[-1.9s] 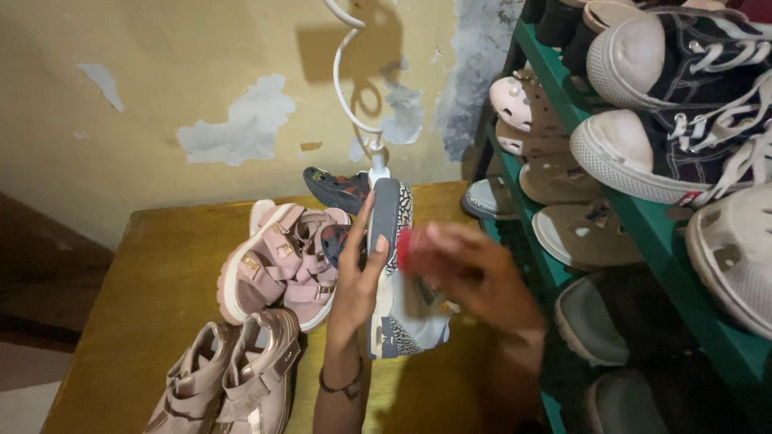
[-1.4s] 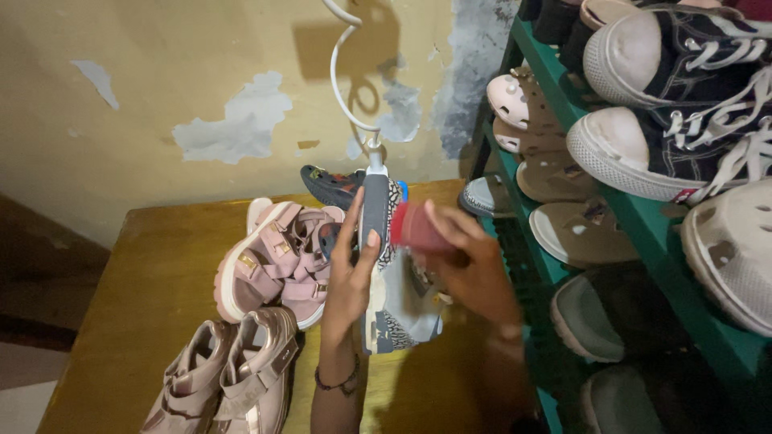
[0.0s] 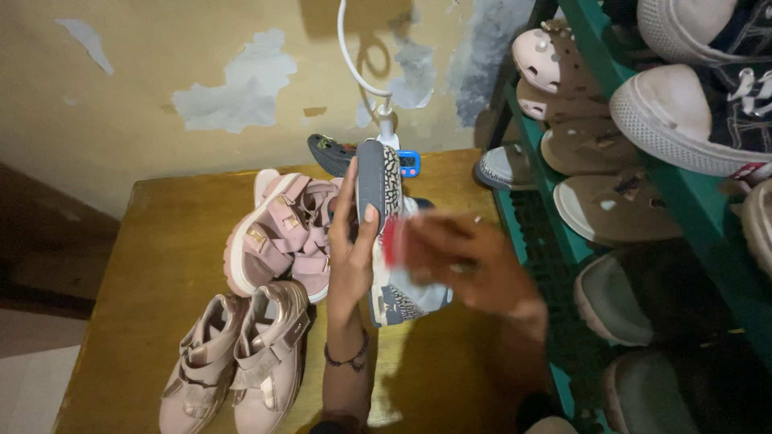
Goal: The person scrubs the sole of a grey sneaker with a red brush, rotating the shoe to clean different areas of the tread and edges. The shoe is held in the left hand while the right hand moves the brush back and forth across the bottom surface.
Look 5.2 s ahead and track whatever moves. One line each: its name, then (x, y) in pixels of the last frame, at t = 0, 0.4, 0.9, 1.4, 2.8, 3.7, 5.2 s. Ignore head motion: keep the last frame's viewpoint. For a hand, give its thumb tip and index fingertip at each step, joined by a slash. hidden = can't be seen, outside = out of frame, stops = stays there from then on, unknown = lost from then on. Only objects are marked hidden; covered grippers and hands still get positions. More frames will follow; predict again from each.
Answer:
grey sneaker with patterned trim: (396, 235) (396, 237) (405, 240) (397, 245) (374, 237) (379, 245) (367, 244)
red scrub brush: (408, 242) (413, 235) (422, 248) (421, 223) (398, 246) (413, 214) (394, 250)
left hand: (374, 206)/(353, 161) (378, 205)/(359, 160) (396, 209)/(375, 162) (388, 214)/(366, 165) (364, 216)/(353, 161) (380, 243)/(362, 182) (351, 228)/(336, 171)
right hand: (419, 277)/(413, 221) (425, 269)/(420, 215) (443, 276)/(426, 225) (430, 258)/(433, 197) (414, 258)/(401, 215) (419, 242)/(420, 189) (416, 275)/(395, 227)

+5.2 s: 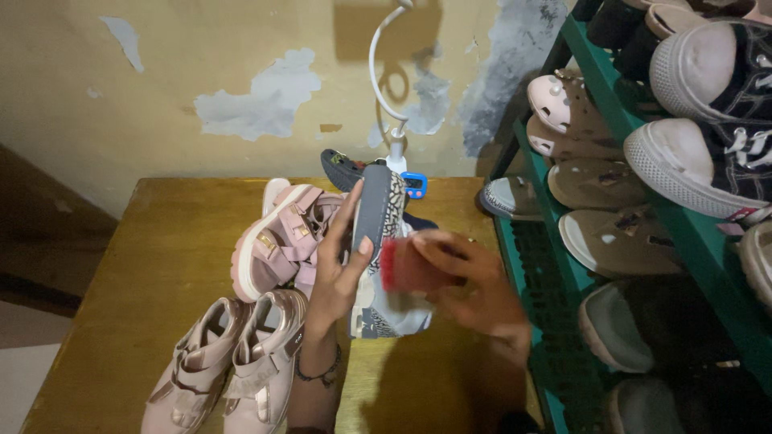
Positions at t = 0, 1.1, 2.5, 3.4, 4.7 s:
grey sneaker with patterned trim: (384, 256) (395, 268) (404, 257) (400, 260) (401, 248)
red scrub brush: (408, 264) (443, 209) (430, 204) (453, 188) (436, 196)
left hand: (372, 238)/(359, 184) (351, 218)/(377, 200) (364, 206)/(389, 187) (358, 206)/(386, 187) (394, 208)/(379, 191)
right hand: (425, 290)/(412, 242) (459, 231)/(453, 186) (434, 230)/(435, 188) (427, 216)/(452, 159) (431, 221)/(452, 170)

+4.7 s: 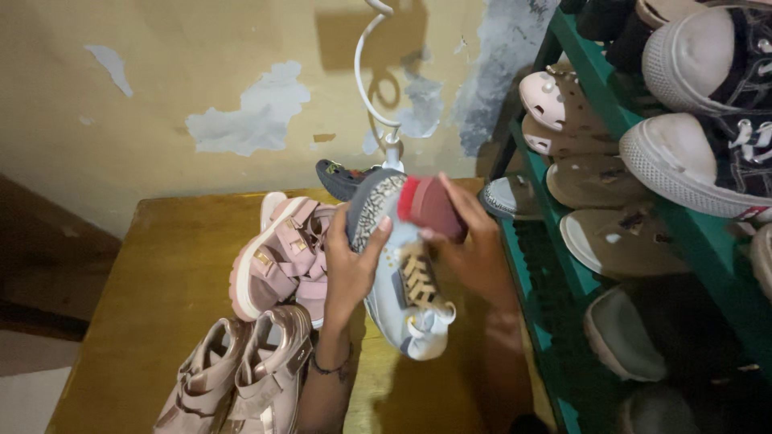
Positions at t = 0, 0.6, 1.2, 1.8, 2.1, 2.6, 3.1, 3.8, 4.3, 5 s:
grey sneaker with patterned trim: (396, 260) (392, 272) (394, 272) (396, 276) (391, 275) (379, 270) (384, 283) (384, 274) (388, 278) (372, 273)
red scrub brush: (428, 206) (435, 217) (415, 225) (442, 217) (437, 231) (436, 264) (435, 246) (434, 243) (435, 230) (426, 266)
left hand: (386, 220)/(371, 203) (387, 238)/(370, 209) (388, 236)/(371, 208) (386, 236)/(375, 212) (365, 230)/(363, 207) (340, 221)/(346, 199) (360, 236)/(359, 206) (354, 230)/(351, 202) (364, 239)/(358, 208) (333, 226)/(330, 200)
right hand: (425, 232)/(443, 178) (428, 247)/(444, 186) (426, 254)/(435, 192) (437, 240)/(459, 189) (434, 265)/(453, 200) (436, 287)/(438, 227) (436, 266)/(437, 218) (437, 266)/(429, 232) (435, 255)/(435, 227) (422, 289)/(423, 224)

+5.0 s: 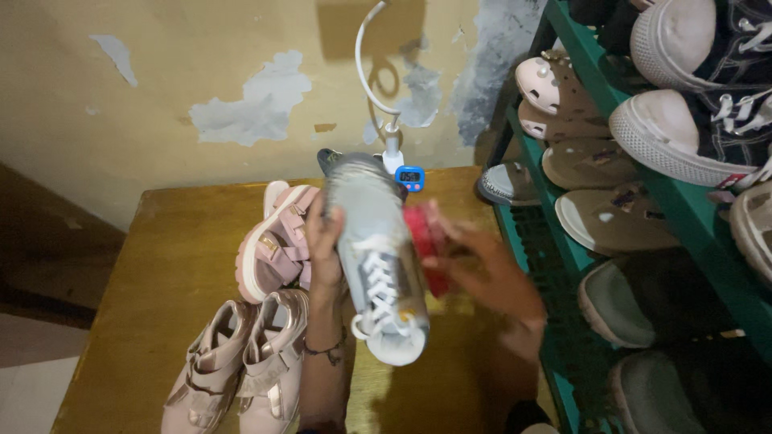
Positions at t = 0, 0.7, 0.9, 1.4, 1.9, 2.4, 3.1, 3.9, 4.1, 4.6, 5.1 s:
grey sneaker with patterned trim: (375, 256) (401, 253) (400, 257) (395, 249) (394, 249) (393, 253) (398, 239) (425, 221) (411, 215) (395, 243) (402, 259)
red scrub brush: (427, 246) (460, 185) (436, 226) (443, 196) (411, 230) (439, 197) (434, 198) (473, 168) (458, 205) (433, 216) (445, 198)
left hand: (336, 209)/(333, 185) (418, 237)/(392, 201) (409, 236)/(395, 195) (406, 227)/(379, 193) (394, 228)/(379, 189) (397, 228)/(372, 196) (383, 207)/(367, 184) (420, 184)/(406, 162) (381, 168)/(378, 161) (365, 187)/(367, 177) (385, 198)/(386, 187)
right hand: (424, 268)/(424, 206) (465, 213)/(466, 173) (456, 246)/(428, 228) (455, 216)/(431, 184) (430, 246)/(404, 233) (447, 220)/(446, 182) (432, 221)/(446, 169) (464, 185)/(487, 137) (448, 212)/(456, 164) (427, 231)/(434, 177) (446, 217)/(458, 170)

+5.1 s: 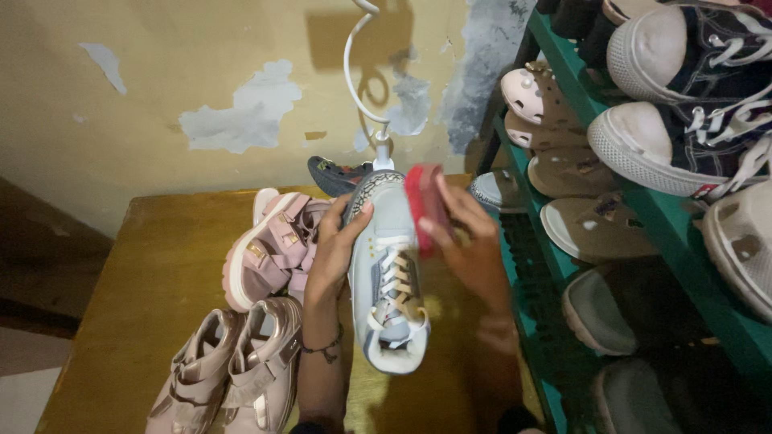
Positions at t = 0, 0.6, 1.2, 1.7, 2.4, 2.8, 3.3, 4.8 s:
grey sneaker with patterned trim: (386, 268) (393, 275) (392, 265) (384, 260) (386, 257) (392, 251) (393, 256) (399, 257)
red scrub brush: (427, 207) (428, 209) (421, 210) (413, 208) (403, 210) (414, 206) (421, 204) (434, 208)
left hand: (369, 207)/(371, 196) (395, 226)/(383, 201) (390, 219)/(373, 191) (376, 210)/(363, 192) (374, 214)/(357, 191) (380, 210)/(364, 190) (390, 217)/(370, 194) (413, 234)/(390, 200)
right hand: (427, 226)/(440, 181) (430, 239)/(438, 191) (428, 239)/(431, 193) (420, 242)/(425, 197) (414, 241)/(418, 199) (420, 239)/(427, 196) (427, 234)/(436, 186) (433, 235)/(448, 191)

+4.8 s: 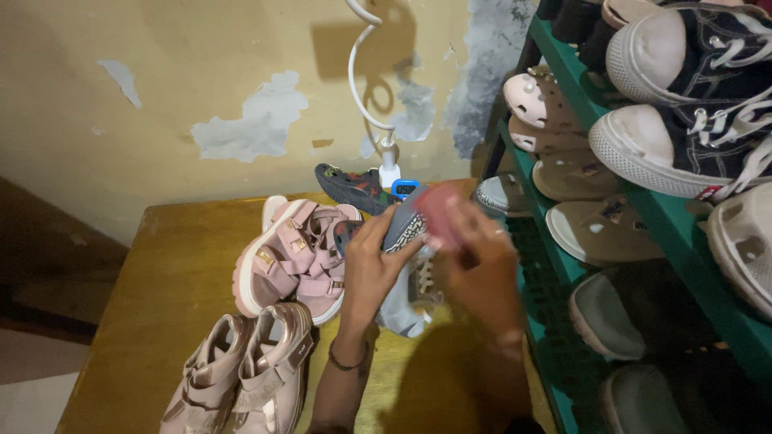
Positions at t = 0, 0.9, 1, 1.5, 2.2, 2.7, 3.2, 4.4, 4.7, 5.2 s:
grey sneaker with patterned trim: (405, 263) (393, 259) (394, 263) (401, 260) (389, 283) (430, 280) (396, 260) (394, 253) (389, 252) (384, 249)
red scrub brush: (439, 215) (425, 224) (447, 210) (423, 221) (454, 212) (478, 195) (409, 243) (421, 213) (412, 221) (402, 232)
left hand: (419, 240)/(396, 207) (404, 233)/(384, 200) (402, 234)/(391, 207) (385, 220)/(368, 201) (384, 241)/(375, 202) (380, 223)/(414, 216) (382, 216)/(386, 192) (374, 222)/(367, 189) (373, 222)/(367, 189) (365, 220)/(360, 185)
right hand: (439, 241)/(453, 198) (424, 257)/(430, 208) (440, 235)/(458, 192) (422, 254)/(434, 208) (418, 259)/(451, 182) (448, 218)/(474, 168) (411, 269)/(402, 233) (422, 240)/(434, 190) (415, 252)/(419, 210) (411, 266)/(408, 222)

